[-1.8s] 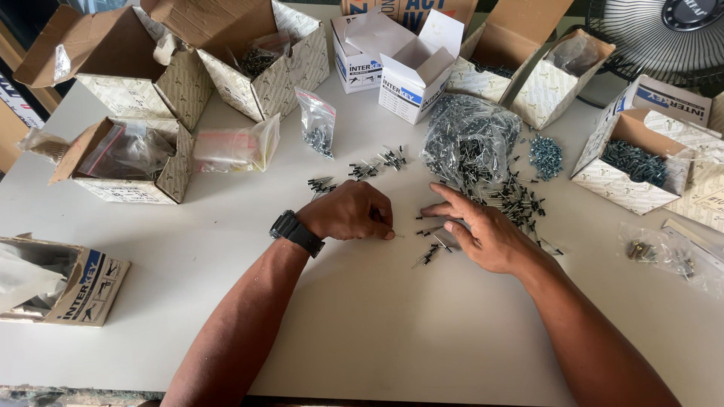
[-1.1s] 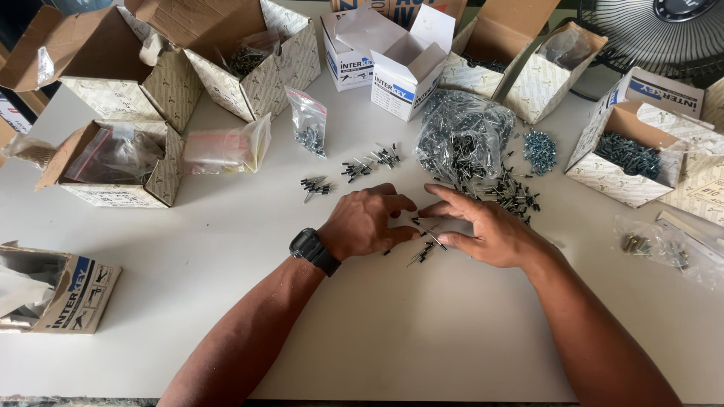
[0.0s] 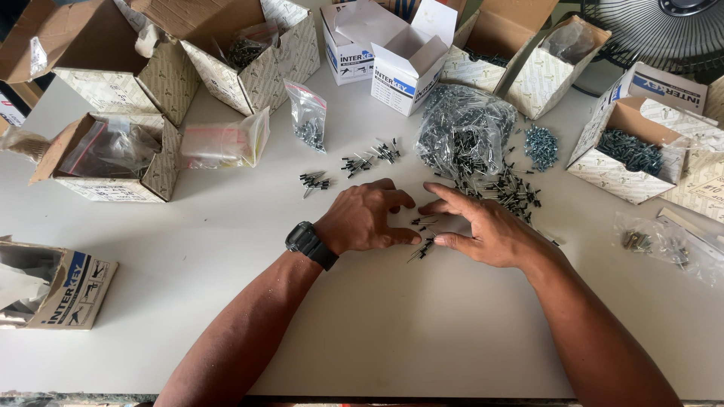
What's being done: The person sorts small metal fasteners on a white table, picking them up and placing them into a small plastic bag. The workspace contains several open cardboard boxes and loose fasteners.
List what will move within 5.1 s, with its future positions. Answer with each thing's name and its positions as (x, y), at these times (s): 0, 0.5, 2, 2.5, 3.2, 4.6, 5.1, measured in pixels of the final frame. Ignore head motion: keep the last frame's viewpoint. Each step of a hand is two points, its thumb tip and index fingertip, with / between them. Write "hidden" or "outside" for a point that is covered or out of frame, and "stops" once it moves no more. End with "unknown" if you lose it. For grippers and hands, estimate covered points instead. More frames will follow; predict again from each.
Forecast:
bunch of black-headed rivets: (425, 237) (428, 237) (391, 245) (379, 246) (281, 206) (269, 225) (270, 203)
left hand: (417, 236)/(413, 207) (389, 245)/(393, 218) (368, 200)/(378, 193) (251, 111)/(253, 131) (194, 107)/(208, 126) stops
right hand: (440, 244)/(428, 187) (441, 251)/(425, 213) (396, 260)/(385, 228) (384, 254)/(376, 247) (285, 215)/(283, 212) (280, 232)/(263, 237) (284, 209)/(265, 208)

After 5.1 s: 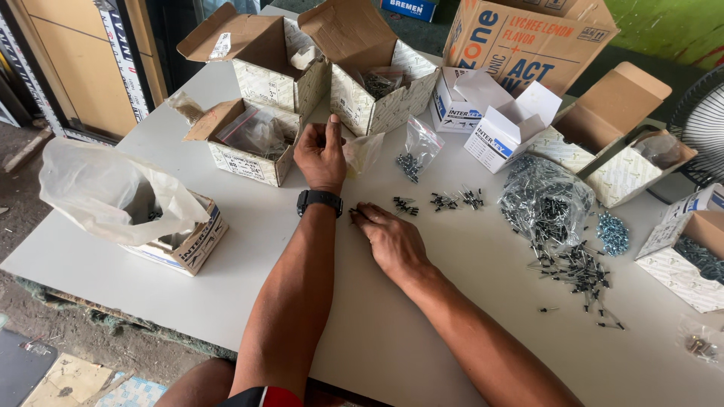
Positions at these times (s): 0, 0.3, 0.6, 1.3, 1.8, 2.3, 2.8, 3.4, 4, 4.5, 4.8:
left hand: (331, 117)/(336, 135) (336, 116)/(341, 134) (463, 199)/(470, 202) (515, 293)/(523, 285) (511, 281)/(527, 260) (505, 280)/(534, 260) (515, 294)/(540, 277) (515, 292)/(547, 272) (519, 289)/(545, 255) (519, 282)/(522, 276) (518, 281)/(521, 279)
right hand: (370, 222)/(352, 217) (388, 251)/(375, 241) (469, 329)/(460, 316) (590, 306)/(595, 302) (567, 300)/(594, 259) (564, 300)/(587, 256) (567, 293)/(599, 255) (521, 332)/(538, 274) (543, 312)/(568, 261) (528, 315)/(540, 270) (531, 313)/(540, 271)

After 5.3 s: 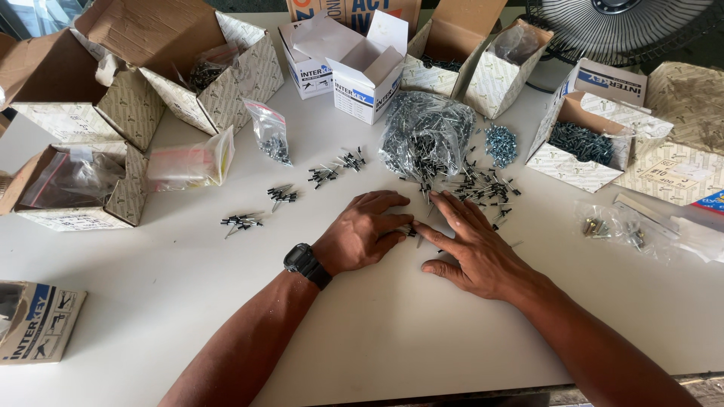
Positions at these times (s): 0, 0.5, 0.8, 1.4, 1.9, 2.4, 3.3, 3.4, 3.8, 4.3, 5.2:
left hand: (403, 235)/(413, 219) (402, 236)/(413, 221) (402, 235)/(413, 221) (403, 233)/(408, 226) (395, 240)/(412, 227) (396, 242)/(409, 226) (405, 244)/(419, 231) (405, 245)/(417, 234) (405, 242)/(414, 238) (392, 237)/(397, 239) (381, 222)/(386, 223)
right hand: (422, 265)/(414, 228) (430, 259)/(423, 235) (429, 259)/(422, 235) (418, 277)/(412, 266) (425, 270)/(418, 233) (456, 224)/(453, 210) (454, 219)/(436, 204) (448, 223)/(430, 205) (422, 260)/(427, 212) (414, 292)/(409, 234) (452, 248)/(460, 185)

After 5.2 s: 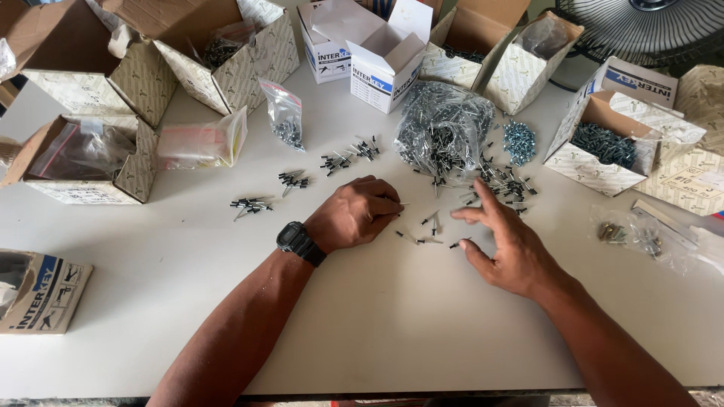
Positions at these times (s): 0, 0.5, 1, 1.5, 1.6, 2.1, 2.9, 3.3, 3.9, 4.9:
bunch of black-headed rivets: (427, 230) (425, 241) (424, 239) (426, 241) (426, 241) (414, 241) (409, 244) (406, 249) (340, 213) (312, 198)
left hand: (394, 214)/(399, 215) (394, 215)/(399, 215) (396, 215)/(400, 214) (403, 221)/(406, 221) (403, 223)/(405, 221) (396, 252)/(413, 232) (392, 254)/(401, 232) (397, 252)/(401, 243) (323, 172)/(324, 165) (318, 120)/(269, 81)
right hand: (465, 245)/(479, 181) (443, 236)/(430, 213) (437, 221)/(420, 194) (452, 236)/(430, 200) (456, 250)/(432, 204) (428, 264)/(419, 232) (426, 260)/(417, 219) (415, 253)/(406, 241) (347, 216)/(342, 213) (322, 164)/(321, 142)

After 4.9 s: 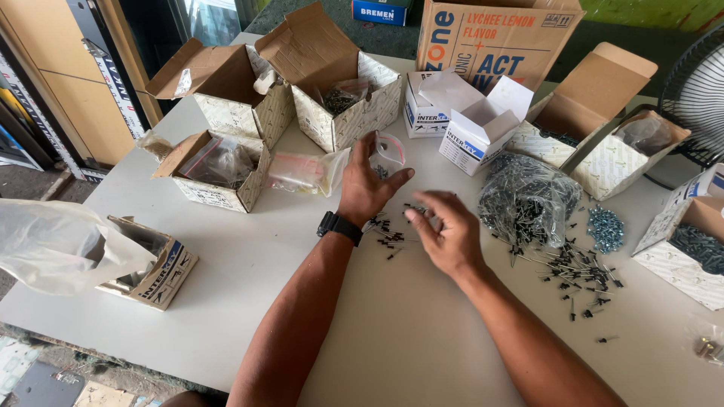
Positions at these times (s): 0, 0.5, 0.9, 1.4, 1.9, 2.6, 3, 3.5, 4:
small clear zip bag of fasteners: (386, 156) (381, 158) (373, 162) (367, 160) (366, 159) (366, 161) (360, 157) (366, 160) (351, 168)
handful of black-headed rivets: hidden hidden hidden hidden (383, 223) (377, 234) (366, 227) (368, 236) (382, 241)
left hand: (411, 173)/(375, 133) (397, 165)/(376, 139) (387, 163)/(373, 140) (387, 168)/(372, 136) (382, 170)/(369, 138) (380, 175)/(367, 144) (381, 162)/(361, 141) (389, 168)/(366, 145) (377, 178)/(365, 154)
right hand: (412, 214)/(415, 194) (393, 245)/(432, 185) (393, 246)/(434, 181) (357, 275)/(372, 206) (322, 263)/(324, 246) (363, 272)/(379, 201) (341, 241)/(355, 203) (364, 238)/(360, 223) (368, 238)/(364, 233)

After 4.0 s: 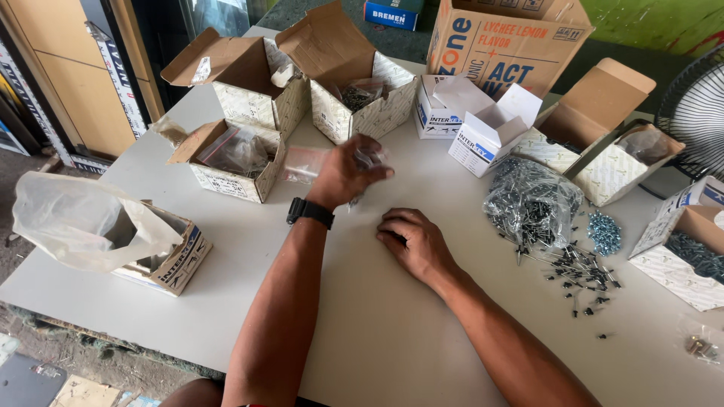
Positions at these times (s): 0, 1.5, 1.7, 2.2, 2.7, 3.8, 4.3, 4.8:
small clear zip bag of fasteners: (368, 164) (385, 184) (389, 186) (398, 192) (407, 202) (404, 201) (399, 193) (375, 175)
handful of black-headed rivets: (395, 236) (409, 228) (417, 223) (421, 195) (419, 209) (407, 201) (405, 197) hidden
left hand: (392, 174)/(382, 151) (410, 206)/(398, 168) (411, 208)/(401, 167) (412, 213)/(411, 172) (420, 222)/(419, 187) (418, 216)/(416, 185) (419, 209)/(412, 179) (401, 183)/(390, 157)
right hand: (381, 232)/(378, 227) (411, 226)/(404, 217) (411, 219)/(410, 205) (417, 191)/(419, 176) (418, 204)/(419, 189) (416, 204)/(412, 189) (422, 209)/(410, 189) (429, 185)/(439, 182)

